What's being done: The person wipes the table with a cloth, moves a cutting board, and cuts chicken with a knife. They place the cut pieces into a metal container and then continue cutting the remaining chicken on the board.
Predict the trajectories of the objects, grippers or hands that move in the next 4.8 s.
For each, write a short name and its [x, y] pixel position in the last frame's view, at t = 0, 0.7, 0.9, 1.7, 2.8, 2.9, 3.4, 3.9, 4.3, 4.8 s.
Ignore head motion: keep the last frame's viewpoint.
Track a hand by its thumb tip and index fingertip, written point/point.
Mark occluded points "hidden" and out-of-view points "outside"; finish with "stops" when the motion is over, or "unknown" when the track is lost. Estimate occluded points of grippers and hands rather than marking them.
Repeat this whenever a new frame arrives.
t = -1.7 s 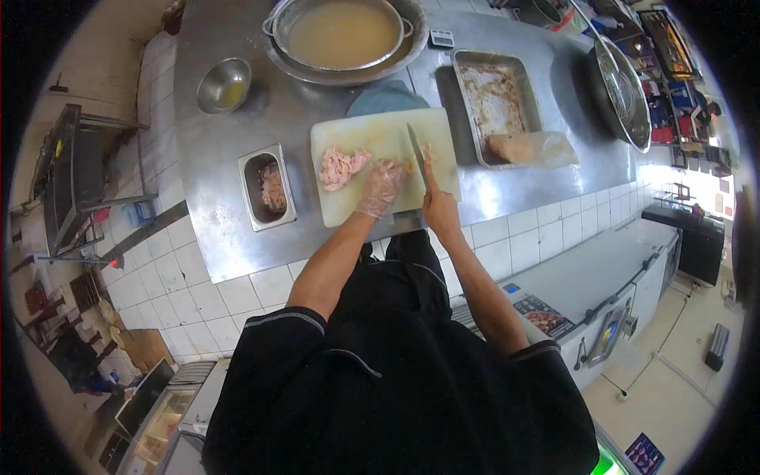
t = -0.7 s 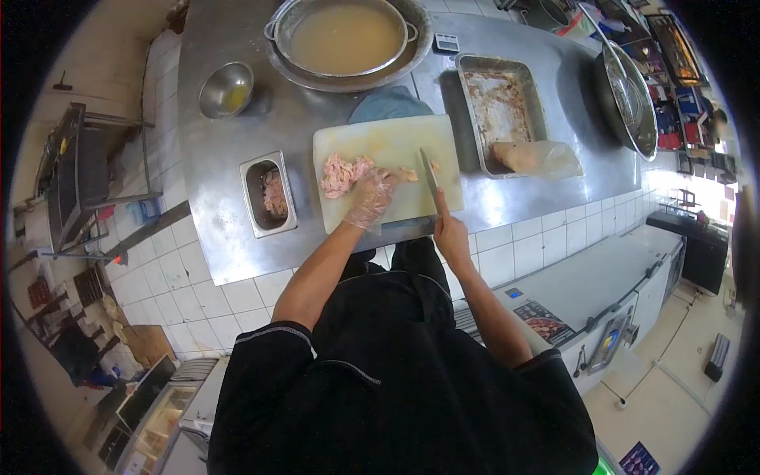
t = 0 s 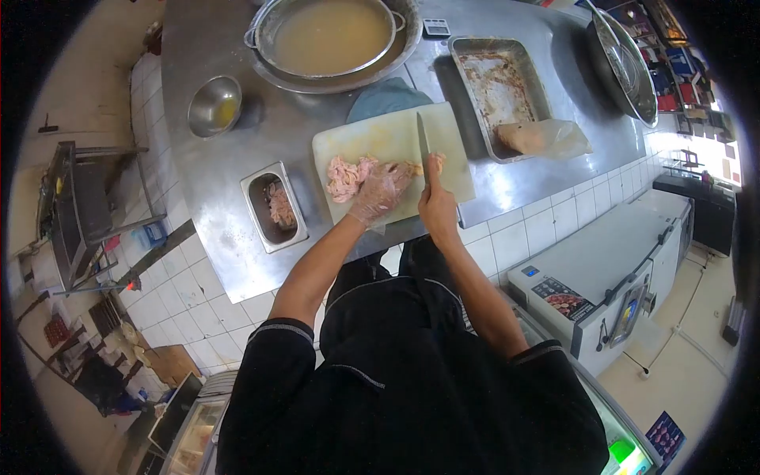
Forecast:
large kitchen knife: [425, 151] [421, 154] [424, 150] [415, 130] [431, 148] [447, 145] [506, 170] [524, 160] [506, 161] [505, 162]
raw chicken strip: [412, 170] [410, 170] [413, 168] [408, 170] [418, 179] [419, 177] [424, 177] [429, 178] [430, 168] [419, 162]
left hand: [403, 188]/[413, 173] [404, 188]/[410, 172] [402, 188]/[408, 173] [405, 188]/[409, 172] [406, 187]/[411, 174] [406, 188]/[409, 174] [419, 177]/[416, 165] [433, 171]/[425, 174] [427, 162]/[420, 164] [417, 151]/[417, 150]
right hand: [428, 188]/[435, 154] [426, 198]/[431, 163] [428, 194]/[434, 160] [417, 168]/[421, 132] [431, 182]/[442, 151] [444, 181]/[458, 151] [498, 201]/[517, 175] [516, 198]/[536, 167] [503, 202]/[519, 168] [501, 204]/[518, 170]

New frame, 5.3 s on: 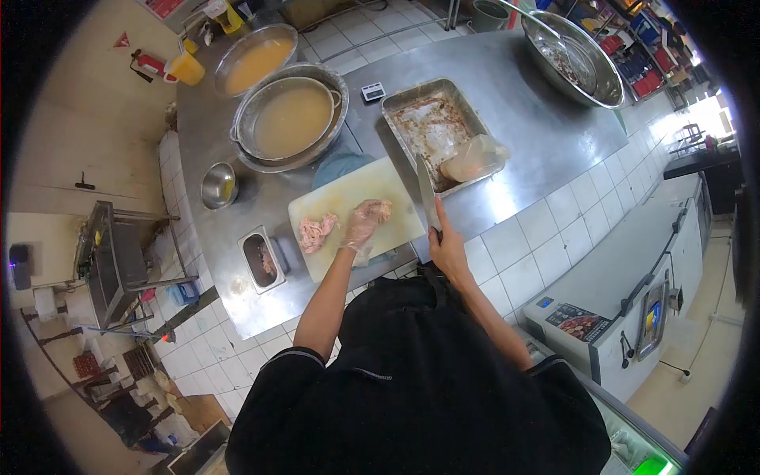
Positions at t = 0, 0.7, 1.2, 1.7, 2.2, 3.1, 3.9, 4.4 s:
large kitchen knife: [427, 195] [432, 194] [401, 202] [354, 221] [262, 212] [310, 160] [268, 213] [251, 179]
raw chicken strip: [379, 211] [313, 228] [255, 245] hidden hidden hidden hidden hidden
small raw chicken scrap: [387, 210] [386, 204] [263, 241] hidden hidden hidden hidden hidden
left hand: [379, 207]/[381, 203] [388, 207]/[388, 204] [259, 238]/[254, 237] [224, 265]/[228, 252] [231, 233]/[262, 218] [258, 207]/[284, 189] [212, 174]/[239, 141] [202, 181]/[216, 152]
right hand: [432, 231]/[441, 197] [436, 229]/[444, 196] [410, 235]/[412, 202] [364, 253]/[372, 213] [278, 271]/[294, 194] [329, 252]/[350, 154] [301, 239]/[295, 181] [277, 234]/[292, 153]

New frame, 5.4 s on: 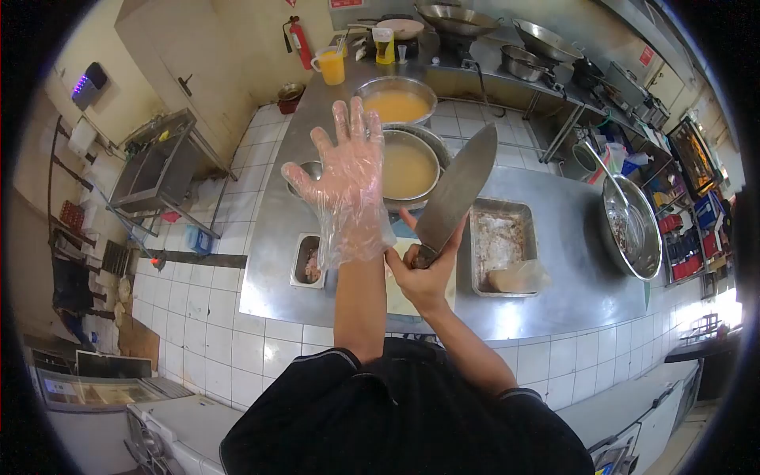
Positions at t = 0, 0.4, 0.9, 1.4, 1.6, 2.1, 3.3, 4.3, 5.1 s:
large kitchen knife: [455, 196] [481, 229] [459, 249] [491, 284] [483, 287] [477, 285] [489, 292] [491, 292] [456, 296]
large raw chicken piece: hidden hidden hidden hidden hidden [384, 265] [415, 277] [416, 265] [425, 272]
left hand: [280, 168]/[313, 127] [221, 195]/[254, 92] [341, 216]/[334, 197] [389, 266]/[384, 263] [392, 266]/[383, 264] [387, 263]/[379, 264] [405, 261]/[397, 255] [417, 253]/[419, 262] [421, 276]/[421, 264]
right hand: [389, 247]/[461, 207] [381, 252]/[412, 227] [448, 290]/[455, 274] [485, 313]/[485, 307] [475, 320]/[493, 301] [474, 318]/[486, 298] [484, 322]/[497, 305] [487, 322]/[500, 305] [456, 322]/[466, 302]

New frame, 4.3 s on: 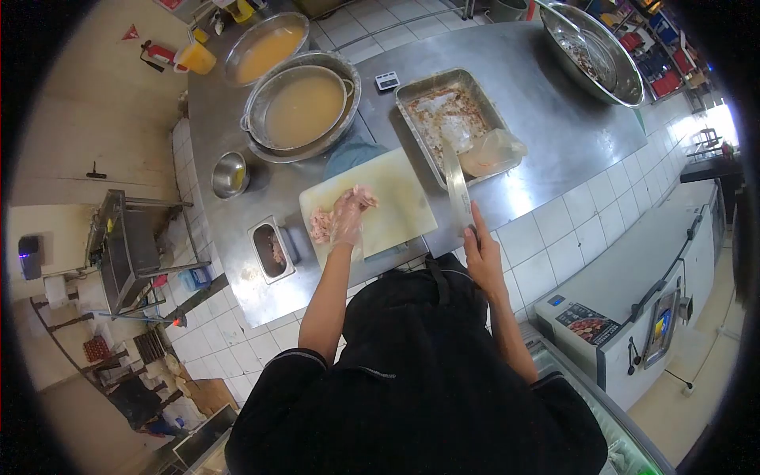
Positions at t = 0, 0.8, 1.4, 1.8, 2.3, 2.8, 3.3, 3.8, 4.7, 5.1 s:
large kitchen knife: [457, 194] [423, 211] [413, 228] [416, 230] [416, 228] [414, 226] [416, 226] [416, 226] [414, 227] [421, 228]
large raw chicken piece: [365, 198] [384, 195] [380, 201] [375, 208] [377, 215] [382, 214] [383, 214] [383, 208] [380, 213] [382, 215]
left hand: [359, 186]/[366, 193] [381, 202]/[376, 188] [366, 193]/[372, 185] [358, 210]/[358, 195] [361, 216]/[348, 220] [374, 209]/[370, 193] [389, 211]/[377, 213] [386, 205]/[382, 208] [391, 213]/[374, 220] [385, 199]/[371, 209]
right hand: [467, 231]/[475, 204] [436, 239]/[437, 212] [429, 254]/[427, 230] [430, 256]/[429, 231] [432, 256]/[429, 229] stops

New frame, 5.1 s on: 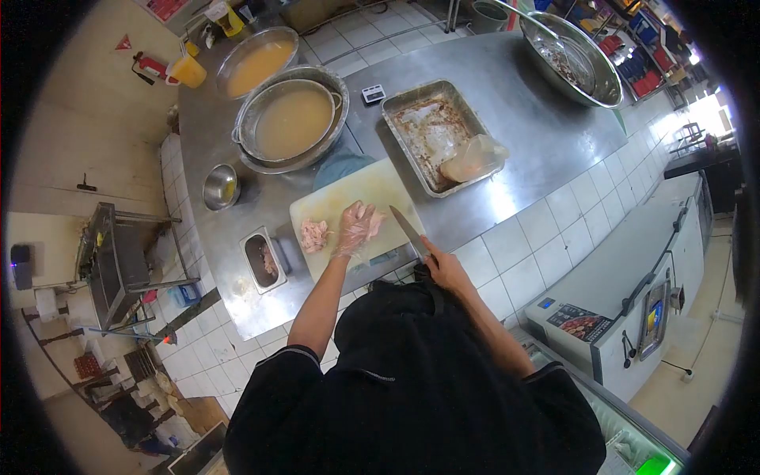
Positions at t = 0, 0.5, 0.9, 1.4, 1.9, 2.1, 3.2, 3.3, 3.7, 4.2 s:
large kitchen knife: [410, 233] [431, 225] [396, 215] [387, 206] [368, 185] [369, 185] [400, 228] [397, 224] [381, 201] [372, 191]
large raw chicken piece: [372, 222] [388, 214] [377, 220] [366, 215] [356, 212] [358, 212] [369, 215] stops
left hand: [374, 206]/[361, 217] [383, 200]/[375, 208] [372, 207]/[362, 204] [382, 222]/[379, 216] [374, 222]/[373, 219] stops
right hand: [426, 258]/[423, 235] [443, 258]/[445, 229] [408, 249]/[406, 218] [402, 239]/[398, 209] [385, 217]/[376, 188] [386, 218]/[377, 190] [418, 266]/[411, 235] [419, 260]/[410, 230] [399, 233]/[392, 203] [390, 221]/[379, 194]

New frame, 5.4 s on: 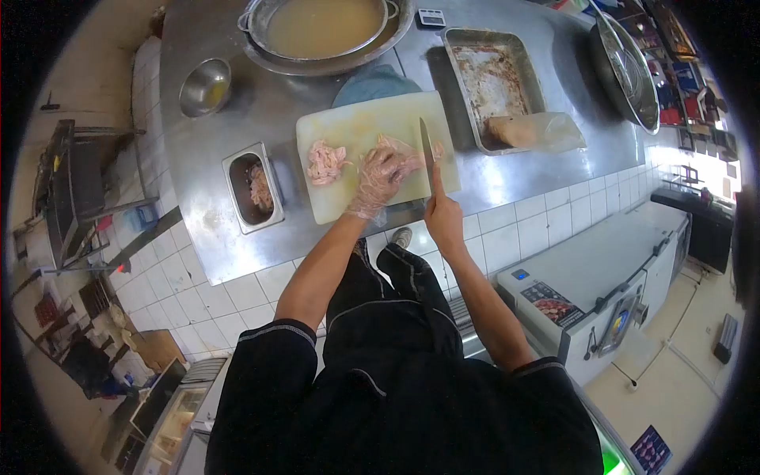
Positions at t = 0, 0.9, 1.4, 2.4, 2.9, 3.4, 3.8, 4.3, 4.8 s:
large kitchen knife: [427, 154] [411, 136] [414, 190] [410, 129] [415, 154] [423, 196] [423, 159] [405, 129] [414, 152]
right hand: [431, 201]/[440, 163] [410, 182]/[418, 146] [409, 240]/[423, 202] [417, 174]/[421, 139] [418, 207]/[425, 169] [426, 247]/[433, 209] [429, 205]/[436, 168] [418, 174]/[416, 141] [424, 201]/[425, 160]

